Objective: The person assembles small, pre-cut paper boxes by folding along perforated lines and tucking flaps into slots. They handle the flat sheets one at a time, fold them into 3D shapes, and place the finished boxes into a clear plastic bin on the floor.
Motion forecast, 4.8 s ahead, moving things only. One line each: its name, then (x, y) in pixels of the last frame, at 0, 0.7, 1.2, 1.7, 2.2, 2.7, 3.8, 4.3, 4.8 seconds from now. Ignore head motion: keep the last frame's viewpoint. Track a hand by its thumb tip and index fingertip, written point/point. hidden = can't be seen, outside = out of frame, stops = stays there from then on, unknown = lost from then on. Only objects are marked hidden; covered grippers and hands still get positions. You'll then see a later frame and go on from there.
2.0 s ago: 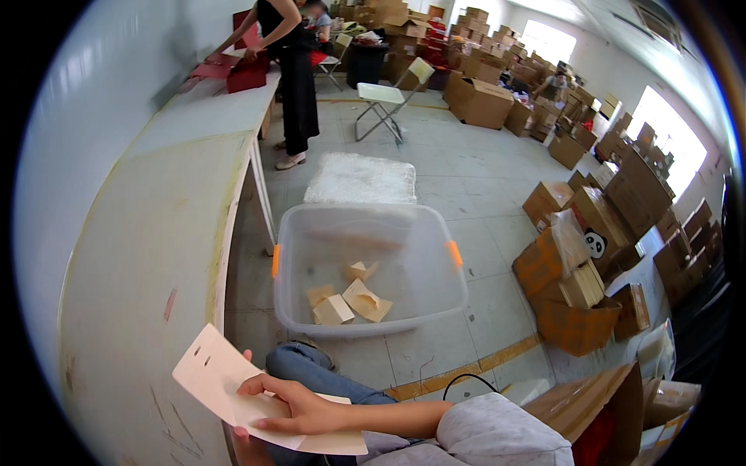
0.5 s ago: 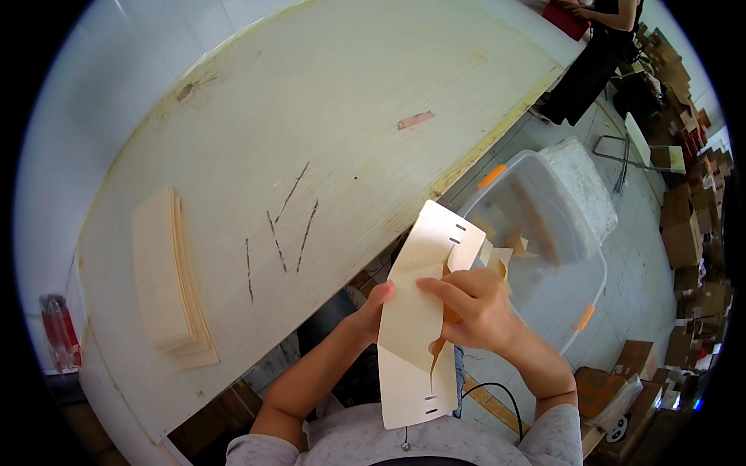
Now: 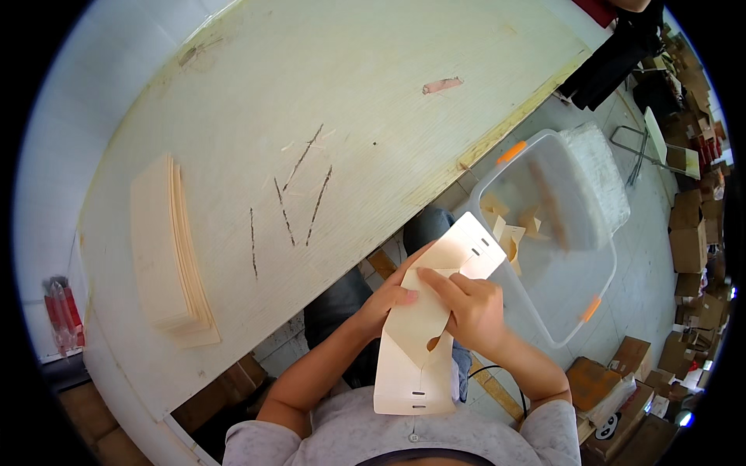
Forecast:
cream pre-cut paper box: (424, 315) (414, 313) (419, 302) (411, 288) (413, 272) (417, 244) (416, 273) (417, 275) (434, 316)
left hand: (418, 291)/(436, 245) (396, 277)/(430, 240) (393, 274)/(420, 242) (365, 265)/(425, 253) (370, 250)/(431, 233) (361, 222)/(444, 201) (376, 231)/(437, 224) (374, 241)/(432, 230) (401, 280)/(429, 218)
right hand: (434, 307)/(427, 274) (419, 295)/(422, 266) (433, 282)/(432, 263) (436, 299)/(418, 261) (452, 277)/(469, 239) (433, 354)/(430, 363) (430, 324)/(407, 321) (427, 330)/(405, 317) (442, 347)/(434, 344)

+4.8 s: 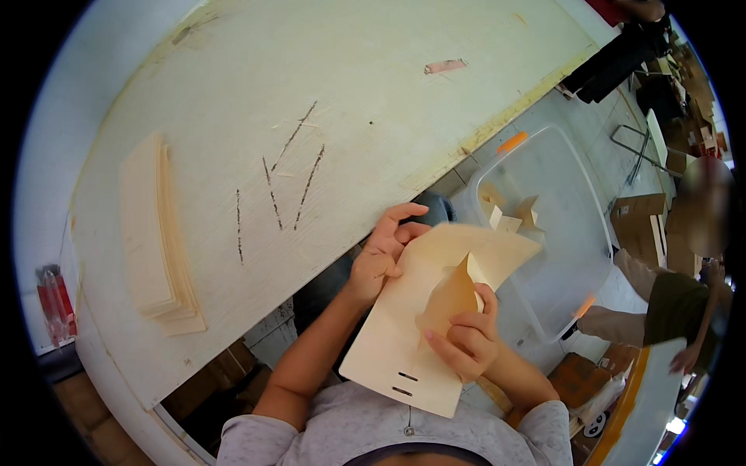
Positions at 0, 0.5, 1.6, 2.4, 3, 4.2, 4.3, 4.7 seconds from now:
cream pre-cut paper box: (429, 309) (413, 317) (423, 329) (416, 332) (402, 333) (410, 314) (423, 311) (435, 322)
left hand: (396, 269)/(427, 204) (421, 257)/(434, 236) (385, 281)/(409, 279) (390, 350)/(396, 330) (374, 347)/(383, 324) (386, 336)/(390, 308) (397, 337)/(401, 307) (407, 357)/(415, 316)
right hand: (436, 341)/(429, 338) (422, 352)/(428, 355) (459, 324)/(485, 286) (457, 335)/(465, 309) (463, 342)/(444, 338) (456, 340)/(443, 319) (452, 325)/(455, 298) (444, 343)/(506, 247)

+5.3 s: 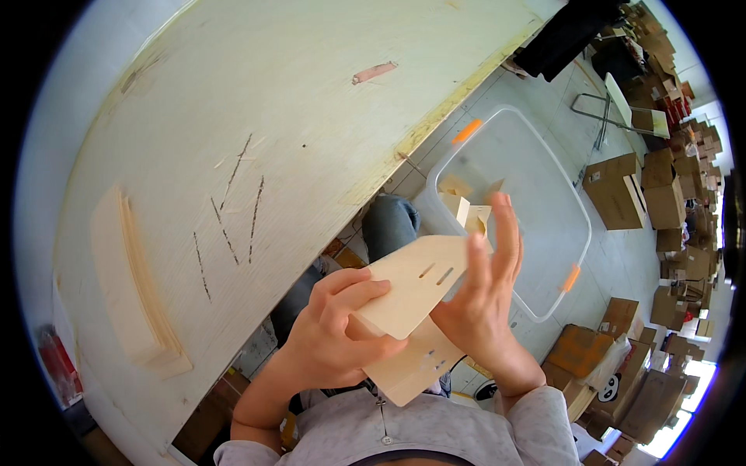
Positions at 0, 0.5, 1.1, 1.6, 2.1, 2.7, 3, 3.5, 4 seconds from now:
cream pre-cut paper box: (414, 309) (417, 311) (422, 283) (459, 315) (493, 328) (472, 336) (467, 338) (482, 347) (463, 320)
left hand: (385, 347)/(399, 343) (391, 341)/(396, 324) (396, 335)/(392, 296) (454, 333)/(450, 264) (478, 303)/(472, 298) (478, 317)/(468, 312) (471, 317)/(460, 316) (466, 316)/(460, 315) (451, 296)/(447, 289)
right hand: (432, 274)/(462, 223) (443, 245)/(409, 207) (480, 336)/(497, 221) (484, 343)/(507, 312) (526, 323)/(515, 317) (516, 351)/(502, 338) (517, 350)/(500, 335) (514, 348)/(489, 339) (499, 315)/(479, 311)

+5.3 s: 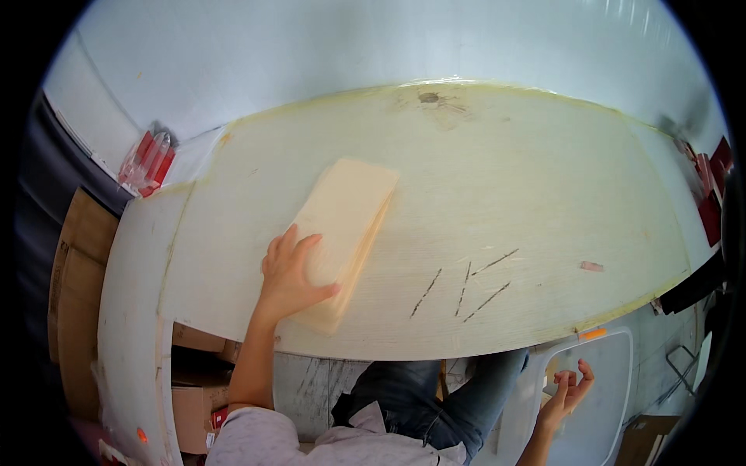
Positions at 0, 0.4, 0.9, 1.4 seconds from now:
flat cream paper box blank: (338, 233) (341, 233) (342, 231) (318, 217)
left hand: (333, 289)/(316, 239) (329, 290)/(310, 242) (326, 295)/(307, 243) (299, 275)/(284, 232)
right hand: (564, 375)/(580, 362) (544, 378)/(559, 361) (517, 392)/(534, 375) (506, 393)/(525, 375)

